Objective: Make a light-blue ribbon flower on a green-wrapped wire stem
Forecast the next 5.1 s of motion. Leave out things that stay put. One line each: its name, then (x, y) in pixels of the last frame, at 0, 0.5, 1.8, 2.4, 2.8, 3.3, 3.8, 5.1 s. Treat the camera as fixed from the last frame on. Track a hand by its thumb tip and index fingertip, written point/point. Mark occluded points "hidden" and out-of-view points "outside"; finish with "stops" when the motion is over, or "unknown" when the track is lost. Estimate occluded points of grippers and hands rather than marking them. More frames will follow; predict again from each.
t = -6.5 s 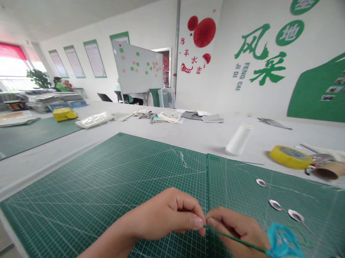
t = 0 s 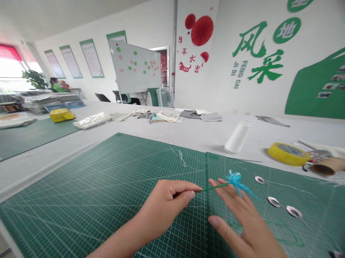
light-blue ribbon flower on green wire stem: (229, 183) (218, 169) (237, 189) outside outside (218, 202) (229, 193) (220, 202)
thin green wrapping thread: (280, 233) (280, 232) (281, 235) (295, 238) (294, 238) (291, 236) (281, 234) hidden
left hand: (195, 193)/(205, 191) (188, 182)/(197, 180) (201, 200)/(205, 207) (208, 229)/(206, 245) (194, 237)/(196, 252) (185, 199)/(180, 212) (193, 193)/(192, 206) (187, 200)/(187, 213)
right hand: (211, 216)/(209, 187) (216, 212)/(210, 231) (217, 206)/(215, 217) (210, 220)/(210, 228) (216, 221)/(220, 235) (221, 217)/(212, 215) (209, 225)/(200, 229) unknown

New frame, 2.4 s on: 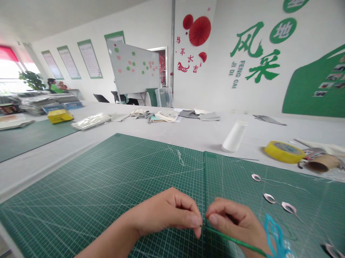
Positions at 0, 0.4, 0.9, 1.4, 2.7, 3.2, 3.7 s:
light-blue ribbon flower on green wire stem: (261, 251) (221, 254) (214, 198) (224, 189) (216, 198) (223, 185) (244, 213)
thin green wrapping thread: (286, 231) (285, 230) (282, 229) (272, 227) hidden hidden (279, 229)
left hand: (203, 223)/(201, 239) (190, 232)/(192, 246) (182, 196)/(177, 209) (189, 191)/(189, 203) (184, 197)/(184, 210) (187, 189)/(187, 202) (194, 212)/(191, 216)
right hand: (206, 216)/(207, 224) (211, 217)/(215, 230) (217, 213)/(209, 212) (205, 220)/(197, 225) unknown

